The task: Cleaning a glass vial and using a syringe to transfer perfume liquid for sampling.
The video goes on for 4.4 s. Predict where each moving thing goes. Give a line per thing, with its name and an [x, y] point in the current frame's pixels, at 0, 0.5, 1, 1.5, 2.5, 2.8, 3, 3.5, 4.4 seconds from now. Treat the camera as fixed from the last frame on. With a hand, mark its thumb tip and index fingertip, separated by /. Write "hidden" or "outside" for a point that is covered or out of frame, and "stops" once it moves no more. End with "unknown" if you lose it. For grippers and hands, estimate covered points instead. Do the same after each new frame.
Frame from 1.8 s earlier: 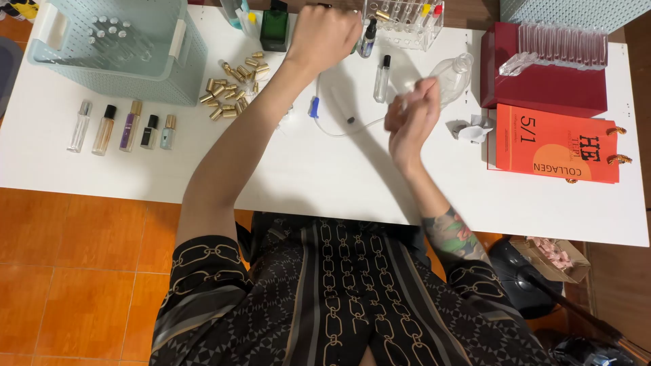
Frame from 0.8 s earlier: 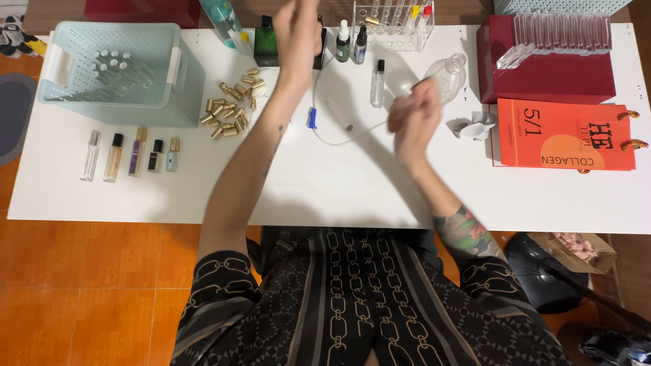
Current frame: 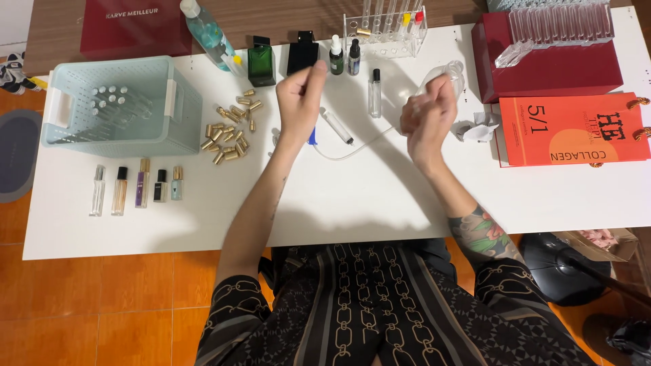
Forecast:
small clear glass vial: hidden [361, 111] [277, 91] [268, 99] [367, 146] [371, 153] [367, 143] [368, 147] [368, 130]
silver vial cap: hidden hidden hidden hidden [390, 121] [379, 129] [370, 123] [371, 130] [365, 112]
crumpled white wipe: [477, 128] [477, 128] [477, 128] [477, 128] [477, 128] [477, 128] [477, 128] [477, 128] [506, 131]
left hand: [321, 67]/[317, 96] [362, 134]/[361, 111] [285, 98]/[282, 90] [263, 100]/[264, 92] [366, 150]/[366, 136] [372, 157]/[372, 145] [365, 148]/[367, 137] [366, 152]/[366, 141] [366, 129]/[365, 122]
right hand: [426, 98]/[429, 102] [375, 102]/[370, 89] [405, 158]/[403, 152] [305, 157]/[295, 149] [396, 123]/[400, 115] [385, 132]/[386, 121] [366, 162]/[372, 112] [364, 158]/[372, 115] [506, 143]/[515, 124]

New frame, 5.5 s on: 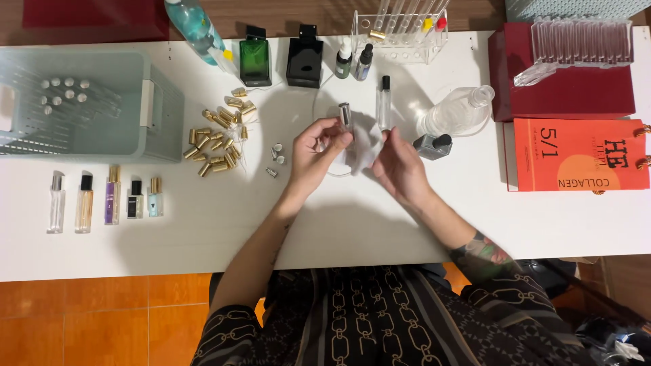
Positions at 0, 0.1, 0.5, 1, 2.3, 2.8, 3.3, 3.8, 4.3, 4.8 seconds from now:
small clear glass vial: [347, 132] [351, 136] [359, 142] [352, 154] [361, 165] [360, 169] [364, 171] [358, 162] [352, 153] [346, 144]
silver vial cap: [345, 114] [350, 119] [361, 126] [351, 139] [358, 145] hidden hidden hidden hidden [348, 130]
crumpled white wipe: [365, 145] [362, 143] [359, 156] [354, 158] [355, 162] [353, 157] [355, 160] [347, 155] stops
left hand: [347, 137]/[345, 122] [351, 142]/[349, 127] [355, 151]/[351, 126] [357, 172]/[354, 125] [368, 180]/[361, 133] [367, 185]/[362, 135] [370, 186]/[364, 137] [362, 178]/[353, 128] [358, 171]/[345, 122] [355, 160]/[348, 118]
right hand: [396, 132]/[380, 137] [379, 141]/[367, 136] [367, 157]/[359, 140] [361, 164]/[354, 146] [358, 162]/[352, 159] [358, 155]/[353, 156] [361, 156]/[355, 160] [357, 162]/[354, 169] [358, 162]/[350, 167] [356, 160]/[348, 148]

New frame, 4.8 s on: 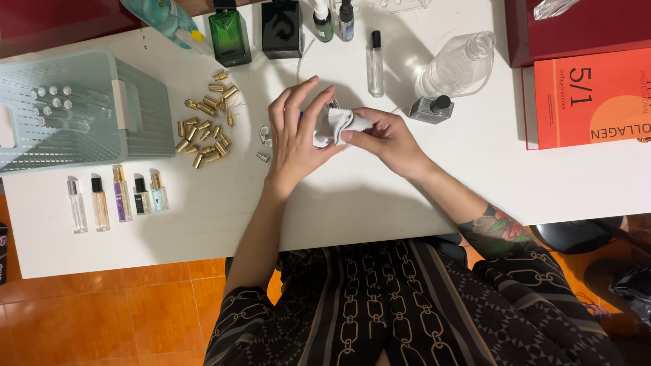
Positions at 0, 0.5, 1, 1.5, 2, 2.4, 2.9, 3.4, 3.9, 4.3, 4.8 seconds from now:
small clear glass vial: [335, 120] [343, 135] [351, 149] [351, 147] [354, 146] [331, 127] [336, 128] [347, 144] [351, 142] [354, 143] [347, 137]
silver vial cap: [334, 104] hidden hidden hidden hidden [324, 106] [328, 106] [344, 123] hidden hidden hidden
crumpled white wipe: [342, 125] [344, 129] [341, 133] [342, 135] [347, 131] [350, 123] [347, 128] [344, 139] [346, 132] [351, 130] [344, 133]
left hand: [347, 136]/[330, 91] [355, 147]/[341, 103] [359, 158]/[340, 109] [353, 157]/[340, 114] [360, 158]/[344, 109] [348, 143]/[319, 91] [358, 156]/[324, 91] [349, 155]/[340, 112] [348, 157]/[343, 109] [357, 159]/[341, 113] [348, 155]/[338, 105]
right hand: [347, 136]/[339, 123] [351, 137]/[343, 122] [349, 134]/[342, 138] [353, 133]/[348, 138] [353, 132]/[344, 132] [357, 132]/[349, 134] [363, 125]/[352, 124] [354, 137]/[355, 129] [357, 132]/[360, 127] [360, 128]/[364, 124] [355, 135]/[359, 130]

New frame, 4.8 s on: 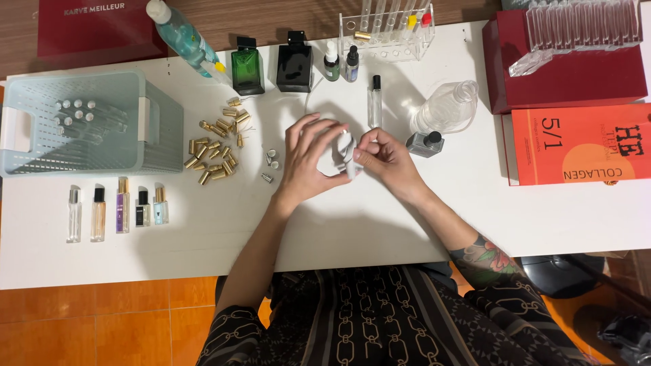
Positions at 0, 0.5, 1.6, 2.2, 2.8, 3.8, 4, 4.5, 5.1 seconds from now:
small clear glass vial: [349, 157] [342, 150] [353, 159] [345, 150] [341, 147] [351, 156] [350, 155] [339, 142] [352, 163]
left hand: [349, 173]/[343, 127] [348, 167]/[334, 119] [357, 176]/[348, 131] [348, 167]/[340, 120] [346, 165]/[333, 117] [351, 168]/[343, 125] [352, 167]/[339, 122] [346, 164]/[331, 116] [354, 176]/[342, 129]
right hand: [357, 155]/[360, 151] [354, 158]/[359, 153] [360, 151]/[366, 147] [355, 159]/[362, 153] [364, 153]/[365, 145] [357, 157]/[358, 151] [357, 152]/[348, 145] [356, 160]/[344, 157] [357, 156]/[342, 153]

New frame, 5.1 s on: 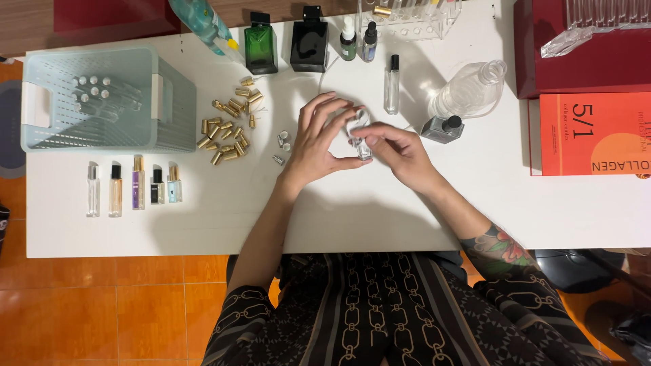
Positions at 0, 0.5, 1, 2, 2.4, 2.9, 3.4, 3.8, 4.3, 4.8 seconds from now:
small clear glass vial: [364, 147] [366, 150] [364, 151] [347, 132] [358, 145] [360, 148] [364, 154] stops
crumpled white wipe: [358, 127] [359, 130] [358, 134] [350, 142] [353, 135] stops
left hand: [366, 162]/[356, 112] [366, 163]/[354, 118] [368, 167]/[351, 120] [352, 151]/[340, 99] [363, 160]/[352, 114] [364, 163]/[346, 125] [366, 168]/[352, 131] [366, 163]/[350, 122] stops

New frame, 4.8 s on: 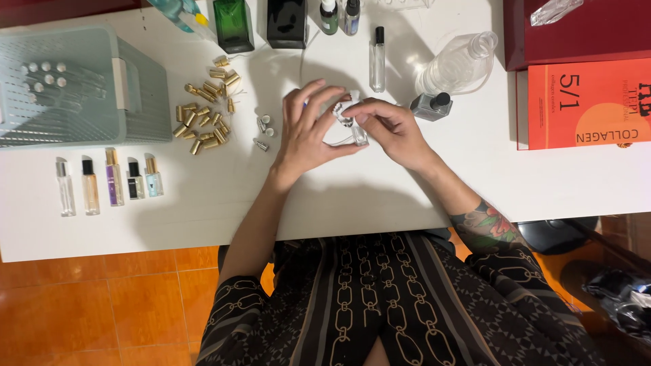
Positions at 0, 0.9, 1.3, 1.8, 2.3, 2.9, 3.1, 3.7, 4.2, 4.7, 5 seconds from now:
small clear glass vial: [359, 130] [343, 118] [360, 137] [359, 142] [359, 135] [347, 123] [361, 139] [348, 127] [352, 133] [365, 143] [359, 139]
silver vial cap: hidden [336, 99] hidden hidden hidden [343, 100] [343, 101] [344, 104] [349, 111] hidden hidden
crumpled white wipe: [347, 110] [342, 117] [350, 121] [352, 123] [352, 120] [341, 130] [354, 119] [342, 128] [341, 134] [356, 121] [346, 130]
left hand: [363, 143]/[346, 101] [349, 130]/[328, 83] [360, 151]/[352, 105] [358, 157]/[353, 111] [356, 150]/[348, 102] [348, 142]/[337, 90] [359, 155]/[353, 107] [350, 143]/[338, 94] [354, 152]/[343, 101] [362, 159]/[357, 112] [360, 154]/[350, 104]
right hand: [361, 119]/[348, 115] [355, 129]/[345, 124] [364, 123]/[353, 119] [363, 119]/[373, 114] [362, 121]/[374, 118] [357, 129]/[376, 131] [366, 117]/[384, 123] [357, 130]/[378, 134] [356, 133]/[376, 136] [366, 119]/[388, 126] [360, 130]/[377, 136]

